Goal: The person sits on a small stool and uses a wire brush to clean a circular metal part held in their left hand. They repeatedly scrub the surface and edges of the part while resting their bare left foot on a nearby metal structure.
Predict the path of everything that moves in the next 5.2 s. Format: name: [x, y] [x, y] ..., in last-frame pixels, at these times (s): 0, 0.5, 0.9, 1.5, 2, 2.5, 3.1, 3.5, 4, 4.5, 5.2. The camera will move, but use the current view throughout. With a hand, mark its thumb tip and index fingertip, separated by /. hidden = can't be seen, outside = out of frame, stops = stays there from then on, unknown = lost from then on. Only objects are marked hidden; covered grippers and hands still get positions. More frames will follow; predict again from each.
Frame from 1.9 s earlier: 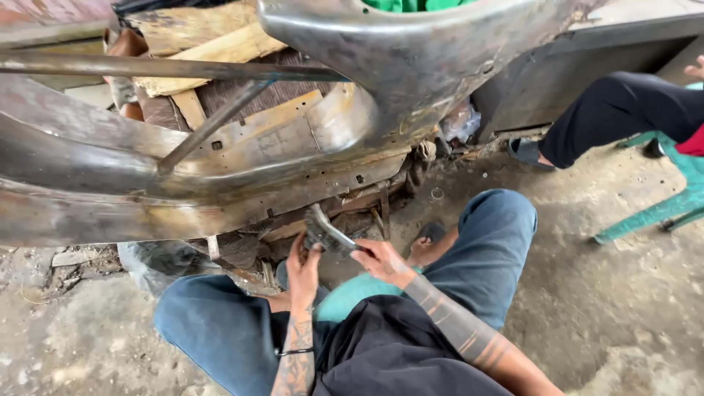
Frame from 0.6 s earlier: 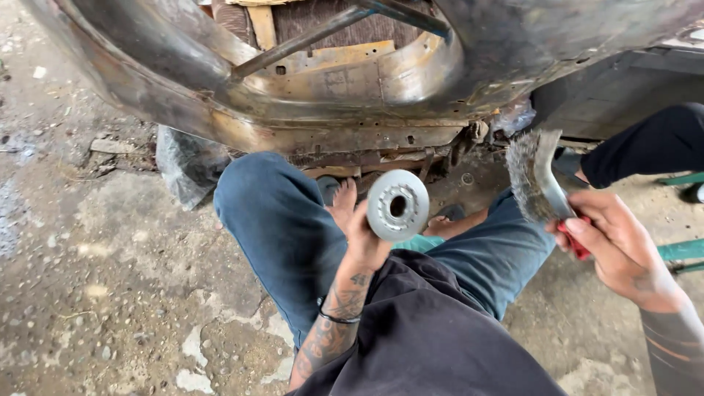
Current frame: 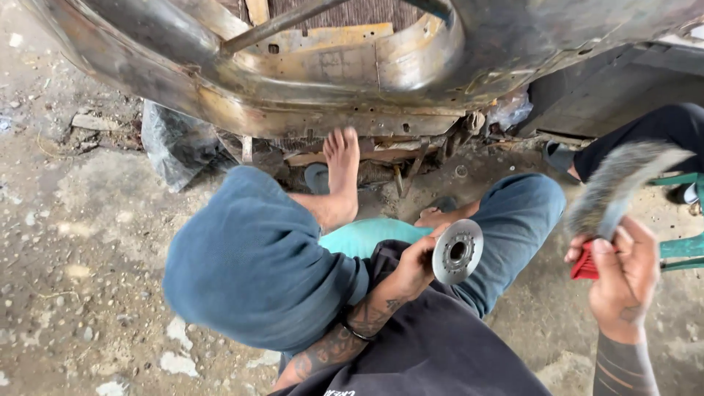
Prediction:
round metal gear disc: [458, 252] [436, 234] [436, 244] [452, 241] [454, 237] [456, 241] [464, 248] [470, 254] [471, 255] [470, 247] [476, 258]
wire brush with red handle: [607, 207] [471, 229] [462, 241] [479, 227] [487, 229] [464, 259] [479, 256] [503, 244] [505, 239] [485, 272] [524, 237]
left hand: [440, 241]/[465, 233] [421, 215]/[445, 205] [422, 232]/[444, 229] [440, 234]/[456, 210] [431, 239]/[444, 220] [437, 246]/[450, 219] [449, 257]/[457, 233] [459, 265]/[464, 231] [455, 263]/[465, 236] [456, 259]/[462, 232] [462, 266]/[475, 237]
right hand: [595, 237]/[586, 233] [504, 255]/[489, 232] [491, 263]/[484, 237] [508, 252]/[497, 237] [515, 256]/[512, 266] [498, 276]/[487, 264] [515, 277]/[498, 262] [532, 269]/[520, 258] [537, 262]/[529, 245] [514, 282]/[502, 268] [555, 271]/[539, 279]

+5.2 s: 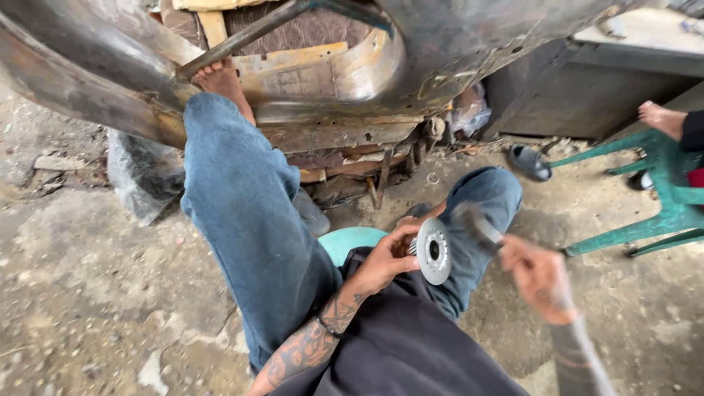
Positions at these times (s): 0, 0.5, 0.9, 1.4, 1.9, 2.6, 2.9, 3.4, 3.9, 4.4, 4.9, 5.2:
round metal gear disc: [433, 251] [423, 242] [422, 241] [417, 238] [422, 242] [422, 242] [416, 241] [416, 239] [426, 242] [420, 250] [423, 255] [427, 256]
wire brush with red handle: [484, 230] [445, 244] [443, 239] [444, 225] [438, 246] [436, 247] [423, 264] [422, 261] [435, 252] [438, 239] [444, 228] [452, 223]
left hand: [420, 260]/[431, 231] [410, 253]/[417, 222] [411, 249]/[418, 222] [407, 247]/[409, 218] [411, 256]/[413, 225] [411, 251]/[415, 230] [409, 250]/[411, 226] [412, 253]/[410, 226] [412, 257]/[417, 229] [408, 256]/[417, 227] [406, 263]/[417, 234] [410, 262]/[422, 233]
right hand: [516, 260]/[504, 269] [476, 258]/[460, 249] [467, 256]/[457, 245] [466, 245]/[457, 231] [463, 259]/[445, 245] [460, 258]/[442, 244] [447, 274]/[435, 256] [448, 272]/[434, 255] [456, 261]/[440, 246] [468, 257]/[451, 252] [469, 259]/[454, 254] [475, 242]/[469, 228]

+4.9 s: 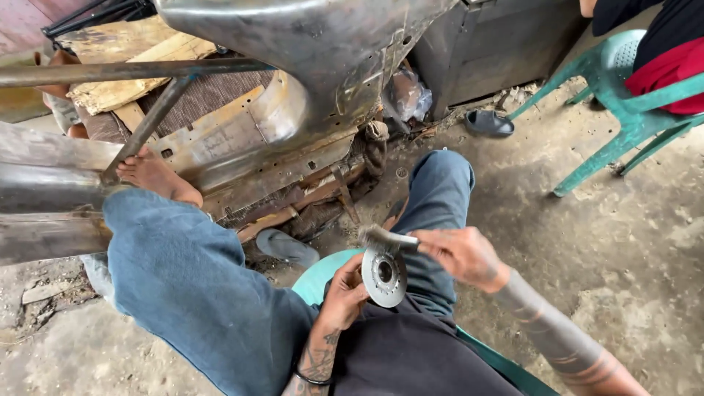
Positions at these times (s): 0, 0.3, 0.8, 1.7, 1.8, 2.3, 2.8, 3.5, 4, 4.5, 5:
wire brush with red handle: [394, 239] [398, 231] [381, 286] [399, 236] [383, 285] [401, 244] [397, 242] [392, 276] [395, 239] [399, 230] [395, 257]
left hand: [368, 288]/[374, 252] [368, 287]/[377, 250] [371, 276]/[379, 251] [366, 275]/[372, 240] [374, 272]/[372, 240] [374, 279]/[376, 249] stops
right hand: [427, 261]/[413, 260] [425, 243]/[417, 230] [412, 289]/[394, 271] [428, 248]/[417, 231] [411, 289]/[392, 273] [436, 250]/[423, 257] [423, 253]/[409, 247] [413, 280]/[399, 269] [418, 251]/[410, 254] [425, 242]/[413, 226] [423, 264]/[414, 266]

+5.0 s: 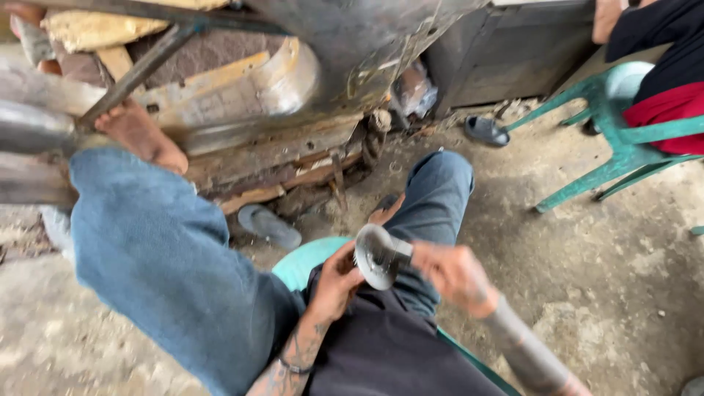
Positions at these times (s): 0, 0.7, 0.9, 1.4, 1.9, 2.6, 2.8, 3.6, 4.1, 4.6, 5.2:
round metal gear disc: [376, 257] [372, 256] [368, 253] [372, 259] [370, 258] [388, 265] [376, 260] [381, 257] [388, 264] [392, 244] [386, 244]
wire brush with red handle: [394, 251] [422, 240] [413, 231] [404, 246] [417, 230] [387, 318] [418, 227] [394, 279] [405, 248] [404, 275] [405, 267]
left hand: [367, 270]/[367, 236] [352, 266]/[361, 238] [352, 263]/[360, 234] [358, 264]/[365, 236] [350, 268]/[362, 238] [376, 268]/[382, 243] [362, 266]/[369, 241] [372, 264]/[376, 238] [378, 269]/[386, 248] [381, 253]/[387, 231] [374, 252]/[379, 228]
right hand: [422, 262]/[412, 262] [448, 254]/[434, 244] [437, 243]/[427, 231] [427, 244]/[418, 243] [443, 230]/[430, 220] [404, 291]/[390, 284] [439, 227]/[432, 219] [411, 272]/[399, 262] [419, 242]/[408, 236] [418, 266]/[405, 254] [419, 260]/[410, 254]

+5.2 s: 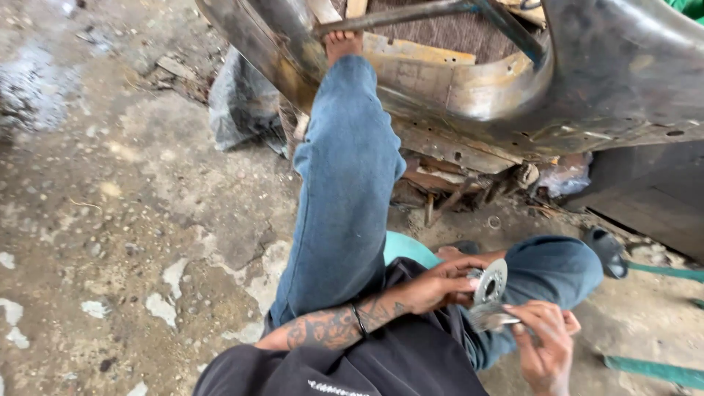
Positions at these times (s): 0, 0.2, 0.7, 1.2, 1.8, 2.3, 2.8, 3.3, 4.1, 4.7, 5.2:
round metal gear disc: [489, 286] [489, 292] [490, 286] [491, 289] [497, 301] [493, 295] [493, 302] [493, 304] [490, 291] stops
wire brush with red handle: [494, 318] [518, 300] [488, 330] [504, 320] [532, 300] [505, 328] [516, 317] [523, 311] [504, 317] [516, 299] [479, 333]
left hand: [475, 285]/[490, 268] [476, 289]/[491, 270] [476, 283]/[491, 265] [477, 289]/[492, 271] [482, 301]/[499, 279] [479, 299]/[497, 277] [481, 300]/[496, 284] [481, 303]/[499, 285] [479, 293]/[493, 270] [476, 290]/[492, 270] [472, 292]/[486, 271]
right hand: [514, 322]/[506, 310] [530, 309]/[526, 296] [506, 332]/[498, 315] [518, 323]/[512, 309] [531, 312]/[525, 304] [518, 323]/[507, 313] [522, 317]/[515, 307] [533, 311]/[523, 303] [513, 317]/[511, 306] [528, 309]/[522, 298] [503, 337]/[488, 319]

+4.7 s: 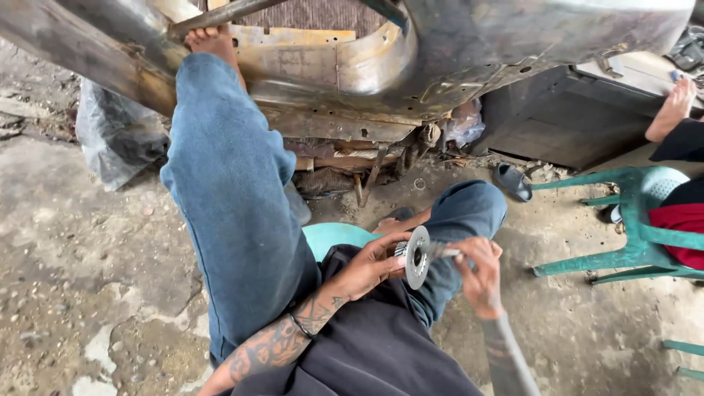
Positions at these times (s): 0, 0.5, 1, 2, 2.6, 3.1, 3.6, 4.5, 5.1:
wire brush with red handle: [442, 252] [417, 295] [440, 263] [442, 264] [447, 253] [423, 281] [438, 271] [441, 254] [444, 249]
right hand: [454, 257]/[447, 250] [437, 291]/[423, 279] [449, 264]/[447, 256] [445, 269]/[437, 257] [455, 258]/[449, 248] [440, 272]/[428, 263] [445, 264]/[439, 260] [452, 257]/[446, 246] [456, 252]/[448, 244]

